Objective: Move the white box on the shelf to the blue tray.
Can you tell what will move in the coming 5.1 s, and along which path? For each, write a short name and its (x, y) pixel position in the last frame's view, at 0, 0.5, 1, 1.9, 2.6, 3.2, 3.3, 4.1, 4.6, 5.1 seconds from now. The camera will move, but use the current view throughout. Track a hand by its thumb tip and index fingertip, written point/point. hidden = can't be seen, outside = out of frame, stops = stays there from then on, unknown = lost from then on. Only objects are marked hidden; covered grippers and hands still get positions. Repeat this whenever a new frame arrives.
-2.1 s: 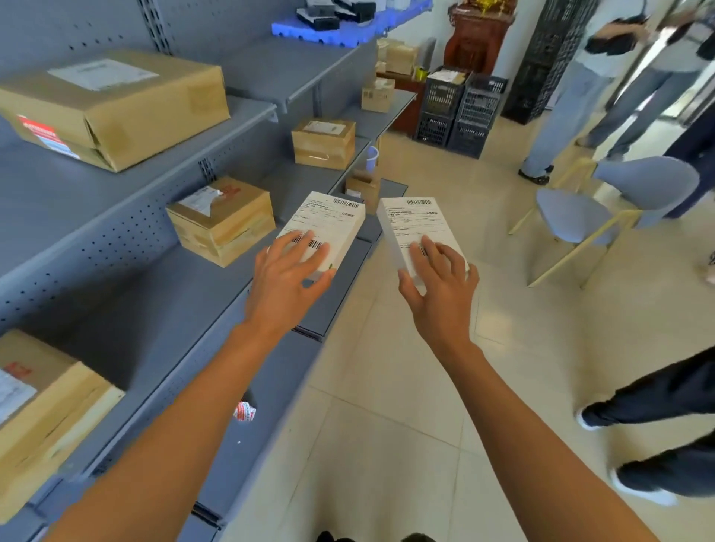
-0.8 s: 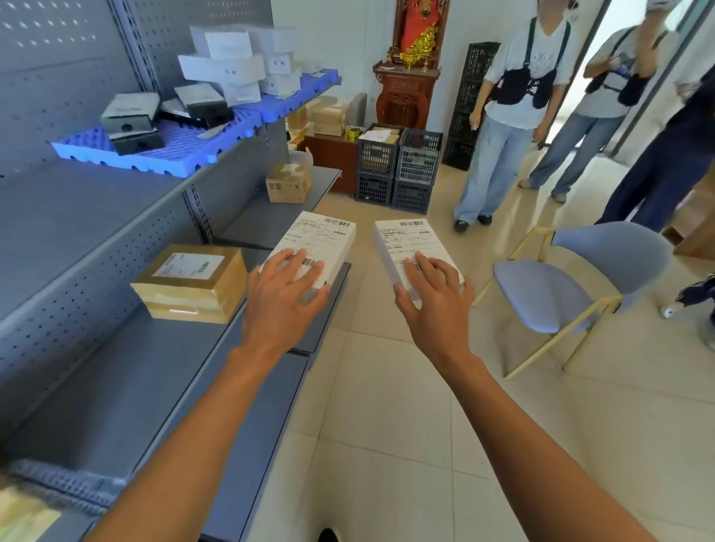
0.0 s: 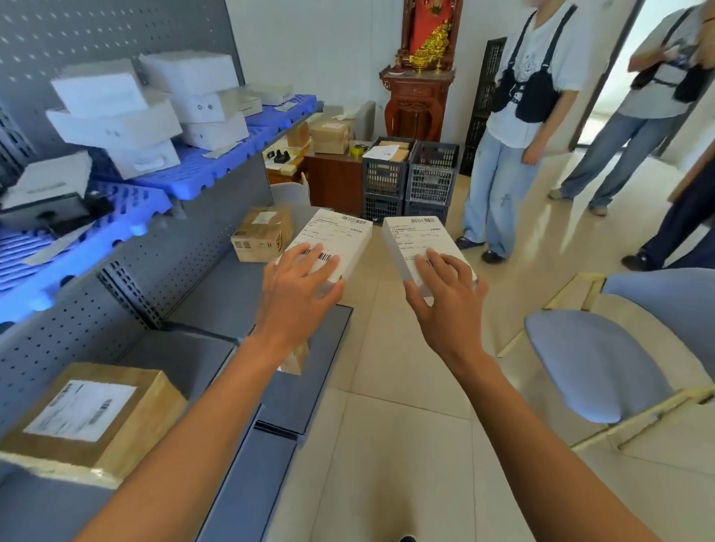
white box with shipping label: (326, 248) (339, 180) (310, 111) (229, 92) (223, 93) (217, 96) (217, 96) (217, 96) hidden hidden
white box with shipping label: (426, 251) (414, 177) (368, 107) (293, 67) (280, 69) (287, 65) (287, 65) hidden hidden hidden
left hand: (337, 282)/(331, 261) (354, 199)/(345, 185) (327, 120)/(316, 112) (262, 85)/(251, 85) (249, 87)/(239, 82) (268, 93)/(257, 88) (276, 96)/(264, 91) (294, 265)/(264, 268) outside unknown
right hand: (411, 282)/(421, 261) (407, 201)/(411, 185) (366, 127)/(368, 114) (290, 80)/(286, 75) (274, 86)/(271, 77) (286, 93)/(277, 82) (288, 97)/(279, 88) (294, 239)/(271, 241) outside unknown

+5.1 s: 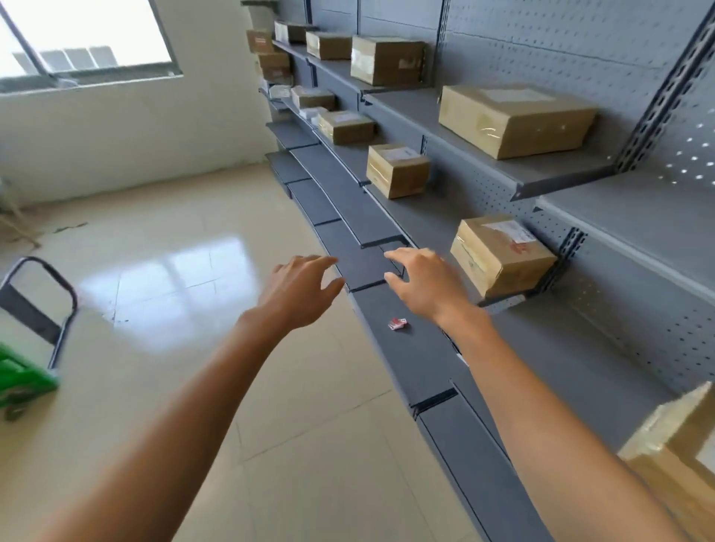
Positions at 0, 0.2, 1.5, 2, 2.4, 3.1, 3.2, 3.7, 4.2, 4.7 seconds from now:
left hand: (342, 277)/(337, 257) (315, 244)/(308, 229) (256, 123)/(254, 119) (236, 108)/(233, 107) (215, 97)/(214, 96) (260, 82)/(260, 81) (267, 81)/(268, 80) (296, 93)/(300, 92) (306, 108)/(312, 106) (307, 115)/(312, 112)
right hand: (388, 271)/(389, 250) (352, 238)/(350, 220) (276, 126)/(276, 122) (254, 111)/(255, 107) (233, 99)/(234, 97) (276, 87)/(279, 86) (282, 87)/(286, 86) (305, 98)/(310, 98) (311, 115)/(318, 114) (311, 122)/(319, 119)

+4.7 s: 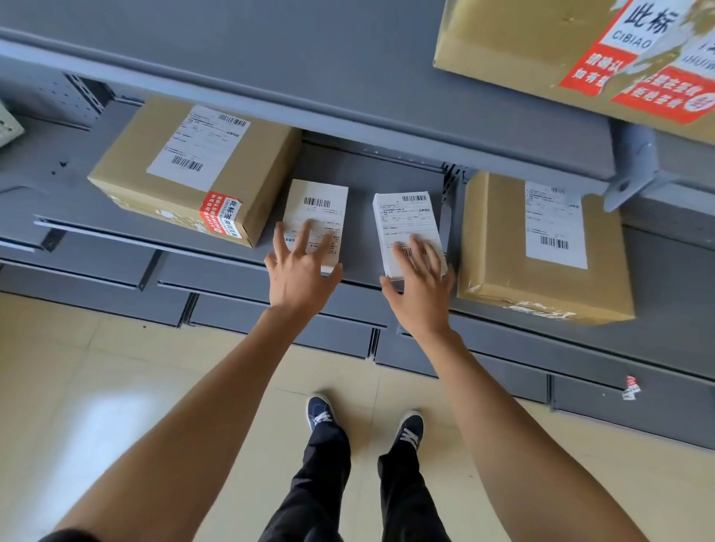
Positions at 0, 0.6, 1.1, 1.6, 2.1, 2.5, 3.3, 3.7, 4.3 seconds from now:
white box with barcode label: (313, 224) (314, 233) (368, 303) outside outside outside outside outside outside
white box with shipping label: (409, 232) (408, 248) (503, 330) outside outside outside outside outside outside
left hand: (339, 266)/(330, 238) (334, 283)/(328, 252) (387, 385)/(386, 338) outside outside outside outside outside outside
right hand: (385, 280)/(397, 253) (389, 285)/(399, 263) (470, 391)/(490, 360) outside outside outside outside outside outside

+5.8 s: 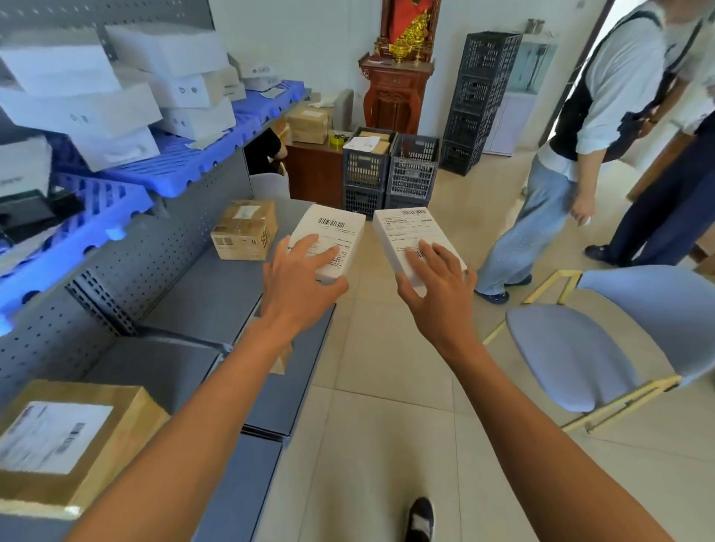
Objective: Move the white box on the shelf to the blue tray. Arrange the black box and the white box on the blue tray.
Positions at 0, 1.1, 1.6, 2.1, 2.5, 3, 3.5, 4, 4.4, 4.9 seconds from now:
white box with barcode label: (325, 240) (283, 84) (213, 48) (188, 55) (187, 66) (198, 62) (196, 61) (196, 61) (196, 61) hidden
white box with shipping label: (417, 244) (348, 84) (282, 38) (256, 41) (253, 49) (260, 46) (259, 48) (259, 48) hidden hidden
left hand: (342, 277)/(334, 249) (324, 92)/(304, 77) (273, 51)/(245, 36) (266, 40)/(227, 38) (257, 49)/(226, 43) (262, 54)/(233, 37) (294, 86)/(267, 75) (299, 165)/(257, 160) (270, 249)/(214, 259) (47, 308)/outside
right hand: (404, 277)/(414, 253) (356, 102)/(354, 87) (299, 54)/(291, 42) (276, 49)/(265, 39) (273, 52)/(261, 39) (277, 58)/(265, 42) (295, 84)/(280, 69) (294, 154)/(268, 149) (261, 220)/(224, 218) (54, 254)/outside

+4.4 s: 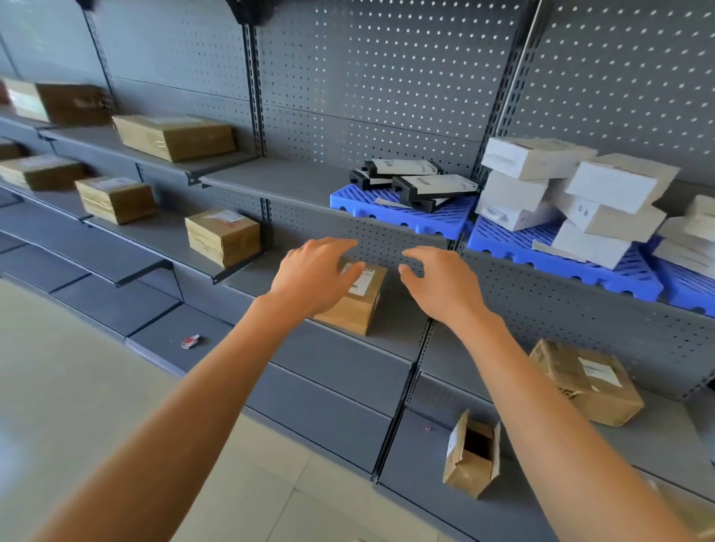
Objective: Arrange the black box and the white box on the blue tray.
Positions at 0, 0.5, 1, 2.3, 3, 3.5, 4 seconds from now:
black box with white label: (401, 168) (401, 168) (401, 168) (386, 163) (378, 163) stops
flat black box: (370, 181) (370, 181) (370, 181) (358, 179) (352, 178) stops
left hand: (364, 261)/(356, 239) (330, 201)/(325, 184) (330, 165)/(333, 154) (351, 174)/(360, 159) (346, 175)/(350, 165) (348, 179)/(358, 161) (349, 178)/(356, 161)
right hand: (403, 262)/(405, 247) (357, 194)/(360, 186) (357, 163)/(360, 157) (365, 174)/(371, 164) (365, 178)/(370, 165) (374, 181)/(373, 167) (376, 181)/(374, 165)

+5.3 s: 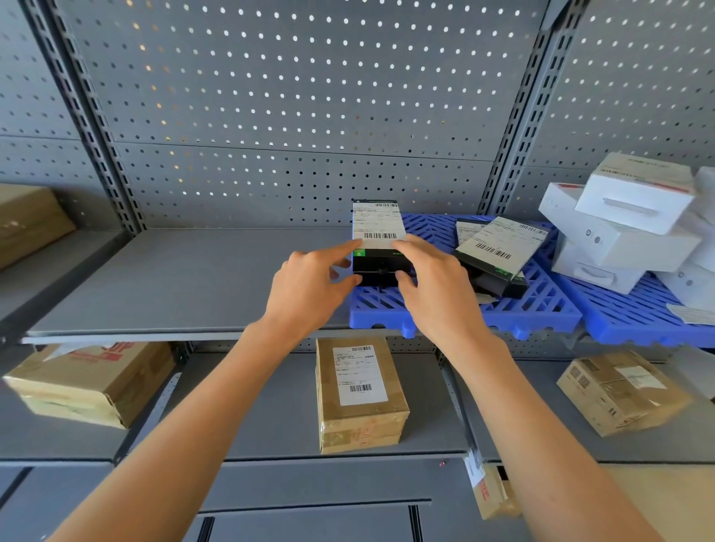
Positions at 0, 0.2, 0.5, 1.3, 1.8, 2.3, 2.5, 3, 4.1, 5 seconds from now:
flat black box: (378, 277) (379, 279) (393, 277) stops
black box with white label: (499, 249) (499, 249) (499, 249) (505, 246) (499, 239) (493, 237) (494, 237) (489, 233) (481, 230) (484, 234)
flat black box: (502, 285) (502, 285) (498, 285) (487, 284) (489, 282) (487, 282) (487, 283) (486, 278) (478, 274) (484, 273)
left hand: (358, 274)/(361, 236) (359, 277)/(356, 232) (383, 254)/(385, 225) (481, 268)/(479, 242) (479, 278)/(487, 242) (472, 268)/(479, 242) (470, 268)/(479, 243) (466, 264)/(477, 239) (456, 266)/(464, 236) (469, 318)/(463, 311)
right hand: (402, 269)/(395, 239) (407, 274)/(398, 242) (437, 272)/(430, 241) (512, 284)/(518, 257) (529, 276)/(520, 251) (529, 273)/(515, 248) (518, 282)/(516, 247) (520, 277)/(514, 240) (502, 273)/(500, 234) (492, 313)/(485, 292)

